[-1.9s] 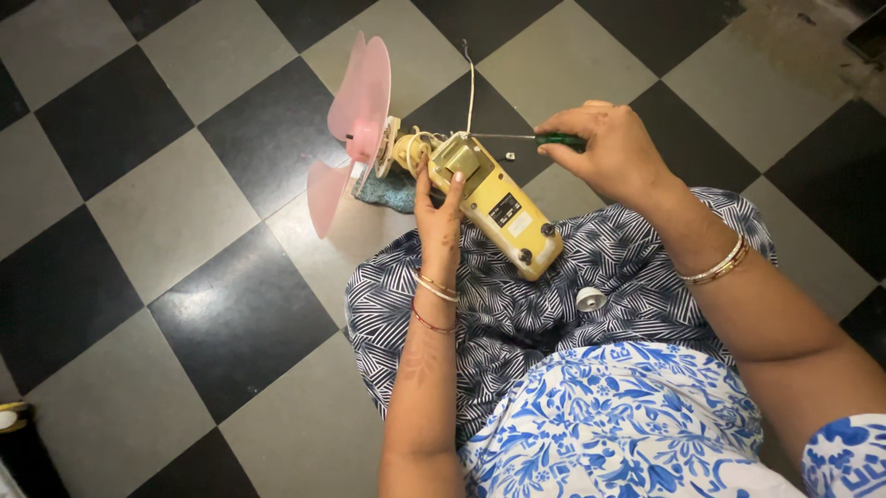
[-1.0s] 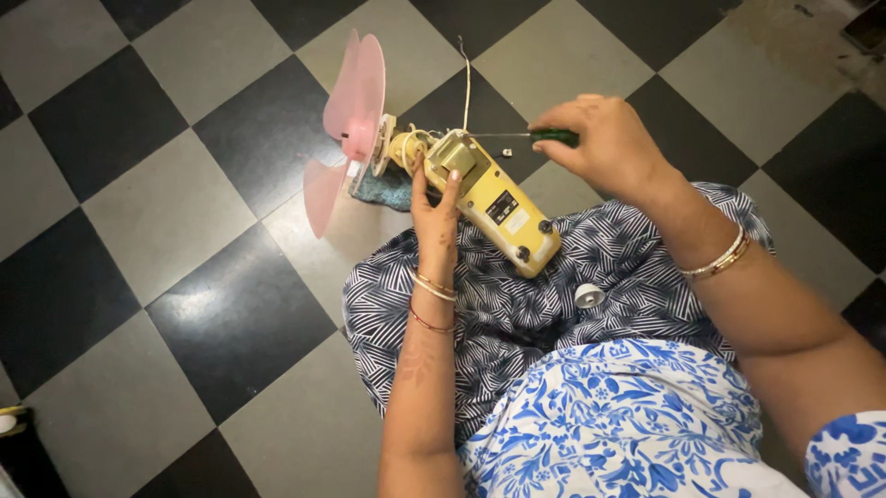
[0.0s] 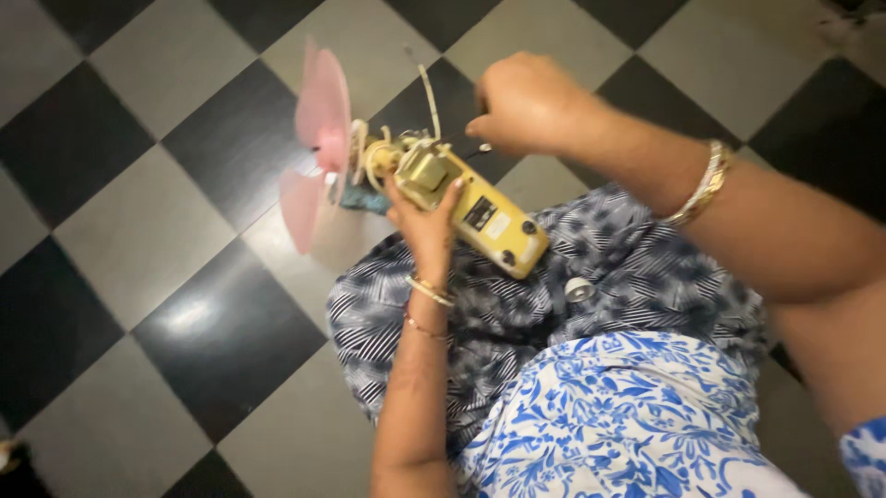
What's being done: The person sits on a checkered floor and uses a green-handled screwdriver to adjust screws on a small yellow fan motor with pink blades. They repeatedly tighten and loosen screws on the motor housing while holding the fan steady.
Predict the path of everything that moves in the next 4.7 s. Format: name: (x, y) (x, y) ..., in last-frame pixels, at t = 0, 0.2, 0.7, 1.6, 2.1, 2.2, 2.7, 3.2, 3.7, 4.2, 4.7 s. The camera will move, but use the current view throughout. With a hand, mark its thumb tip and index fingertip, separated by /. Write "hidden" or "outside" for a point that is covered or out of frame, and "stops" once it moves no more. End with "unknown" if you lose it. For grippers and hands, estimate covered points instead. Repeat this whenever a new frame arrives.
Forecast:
green-handled screwdriver: (478, 122) (487, 137) (484, 125) (468, 116) (445, 130) (435, 136) (434, 136) (432, 135) (436, 116) (465, 119) (450, 141)
left hand: (460, 187)/(385, 173) (466, 186)/(388, 168) (465, 188)/(392, 167) (470, 189)/(403, 164) (460, 196)/(390, 163) (443, 203)/(380, 175) (437, 157)/(445, 127) (437, 144)/(438, 132) (409, 150)/(397, 123) (396, 145)/(387, 118) (437, 153)/(449, 132)
right hand: (474, 133)/(497, 128) (485, 121)/(489, 131) (484, 122)/(483, 122) (455, 117)/(511, 107) (481, 125)/(477, 108) (472, 131)/(456, 109) (463, 138)/(450, 120) (436, 137)/(457, 113) (474, 110)/(448, 109) (518, 100)/(515, 85) (494, 142)/(491, 133)

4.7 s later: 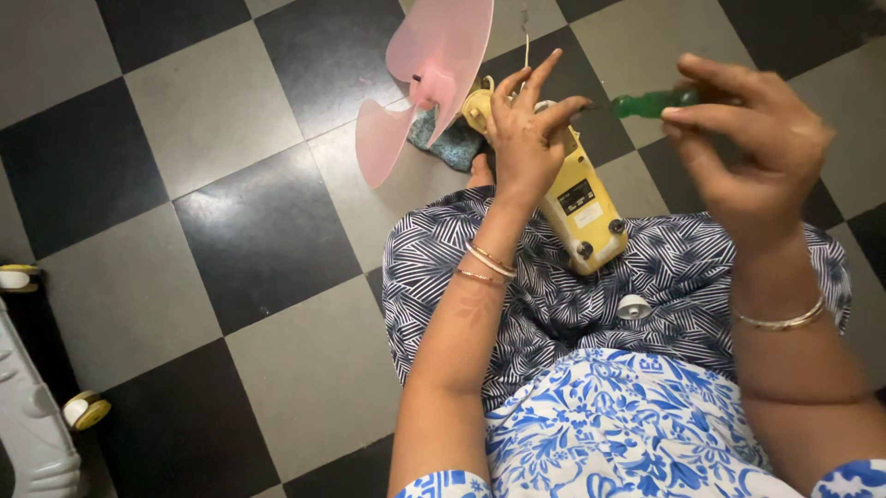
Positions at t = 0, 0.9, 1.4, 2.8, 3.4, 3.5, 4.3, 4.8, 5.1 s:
yellow table fan with pink blades: (532, 131) (535, 134) (530, 139) (532, 134) (539, 142) (536, 148) (512, 156) (530, 147) (534, 149)
green-handled screwdriver: (623, 107) (635, 147) (660, 139) (624, 111) (739, 139) (754, 151) (766, 158) (718, 172) (686, 242)
left hand: (566, 122)/(590, 104) (581, 121)/(575, 117) (590, 140)/(581, 121) (523, 126)/(533, 89) (557, 148)/(568, 128) (566, 148)/(567, 135) (443, 158)/(457, 150) (513, 138)/(519, 118) (530, 138)/(544, 115)
right hand: (669, 122)/(677, 111) (637, 178)/(678, 138) (695, 138)/(694, 129) (635, 117)/(670, 83) (764, 159)/(815, 134) (776, 167)/(823, 148) (793, 168)/(835, 150) (760, 170)/(771, 153) (666, 210)/(662, 184)

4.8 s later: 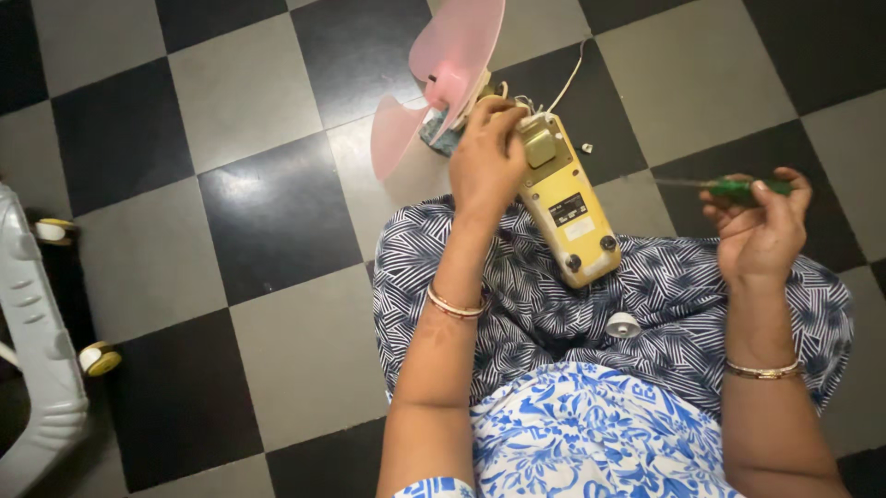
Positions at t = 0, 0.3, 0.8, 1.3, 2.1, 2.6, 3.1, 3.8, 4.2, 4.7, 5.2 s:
yellow table fan with pink blades: (529, 144) (533, 147) (526, 149) (528, 157) (539, 129) stops
green-handled screwdriver: (720, 187) (679, 254) (629, 255) (633, 253) (684, 170) (625, 130) (617, 125) (616, 111) (627, 96) (607, 119) (627, 115)
left hand: (513, 134)/(521, 114) (530, 135)/(547, 113) (520, 140)/(528, 119) (516, 139)/(535, 126) (569, 159)/(550, 142) (576, 155)/(499, 129) (576, 155)/(497, 131) (581, 161)/(500, 133) (583, 164)/(505, 135) (584, 162)/(510, 131) (578, 162)/(503, 134)
right hand: (761, 188)/(775, 172) (662, 220)/(661, 194) (600, 221)/(605, 204) (606, 226)/(616, 205) (750, 169)/(749, 166) (671, 122)/(698, 119) (636, 105)/(639, 99) (628, 128)/(627, 113) (622, 94)/(625, 67) (620, 127)/(650, 106) (629, 92)/(651, 119)

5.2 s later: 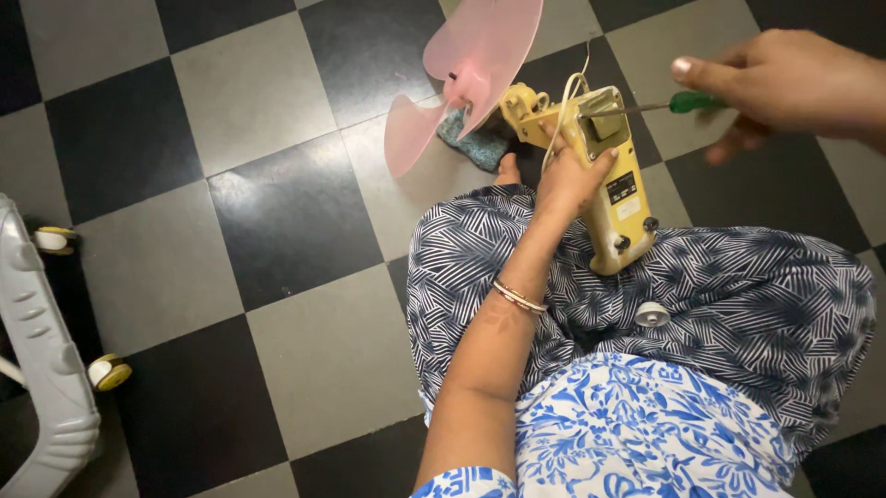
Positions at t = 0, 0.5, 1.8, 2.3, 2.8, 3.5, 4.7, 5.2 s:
green-handled screwdriver: (678, 102) (668, 103) (666, 115) (658, 107) (666, 95) (668, 78) (655, 80) (655, 95)
right hand: (684, 78)/(701, 107) (674, 112)/(672, 84) (664, 143)/(673, 104) (697, 130)/(657, 115) (690, 74)/(744, 58) (728, 42)/(720, 21) (736, 71)/(744, 52) (702, 102)/(734, 91)

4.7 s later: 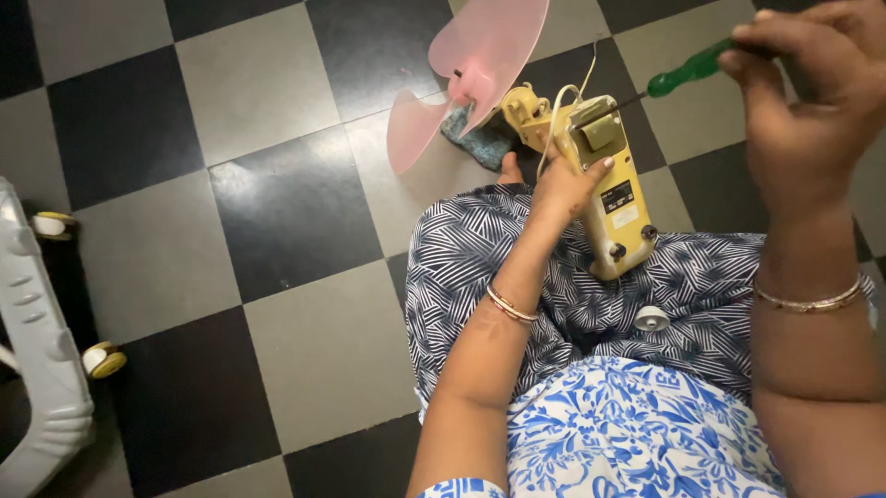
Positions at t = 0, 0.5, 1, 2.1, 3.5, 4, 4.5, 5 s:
yellow table fan with pink blades: (573, 130) (572, 128) (577, 128) (590, 135) (590, 137) (589, 134) (588, 138) (585, 142)
green-handled screwdriver: (658, 87) (657, 104) (667, 115) (782, 177) (777, 186) (773, 185) (743, 235) (617, 225)
left hand: (610, 160)/(549, 139) (610, 159)/(550, 139) (616, 159)/(558, 133) (568, 160)/(584, 127) (584, 143)/(582, 124) (568, 108)/(583, 115) (592, 139)/(579, 124) (587, 145)/(578, 135)
right hand: (741, 79)/(749, 61) (705, 112)/(737, 102) (712, 115)/(761, 82) (856, 150)/(865, 140) (865, 152)/(861, 151) (856, 151)/(839, 147) (752, 168)/(743, 158) (584, 243)/(652, 177)

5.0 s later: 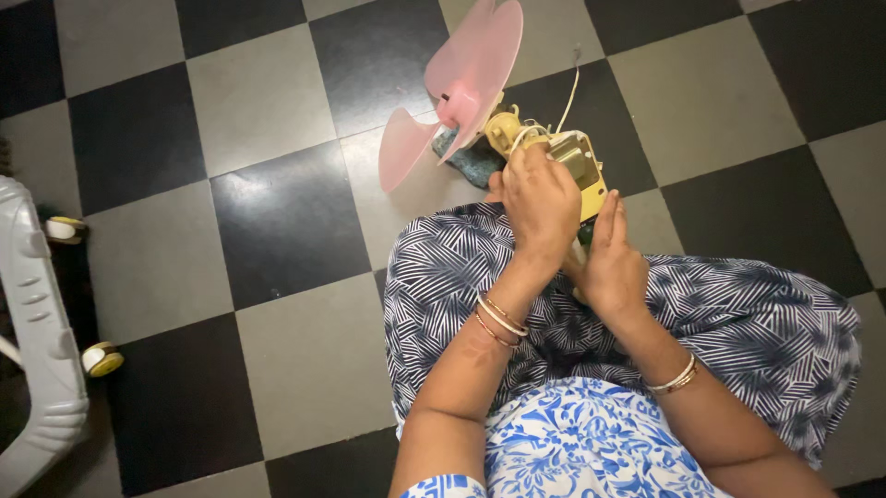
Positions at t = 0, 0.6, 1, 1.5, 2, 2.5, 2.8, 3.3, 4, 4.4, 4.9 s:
yellow table fan with pink blades: (554, 156) (556, 146) (553, 149) (552, 147) (560, 144) (551, 141) (551, 143) (638, 129) (580, 139) (597, 134) (590, 137)
green-handled screwdriver: (586, 237) (598, 233) (609, 176) (599, 157) (611, 159) (651, 177) (634, 230) (598, 246) (599, 234) (739, 153) (703, 161)
left hand: (551, 158)/(545, 149) (548, 159)/(536, 151) (532, 142)/(527, 165) (552, 132)/(550, 124) (560, 130)/(561, 126) (566, 147)/(537, 164) (611, 207)/(542, 181) (610, 183)/(604, 144) (585, 119)/(520, 98) (579, 172)/(548, 124) (584, 179)/(549, 131)
right hand: (555, 254)/(619, 192) (559, 244)/(623, 186) (573, 177)/(589, 127) (575, 166)/(597, 128) (582, 163)/(602, 130) (622, 167)/(619, 173) (610, 179)/(593, 178) (625, 186)/(614, 187) (576, 198)/(560, 190) (785, 137)/(747, 152) (721, 162)/(718, 149)

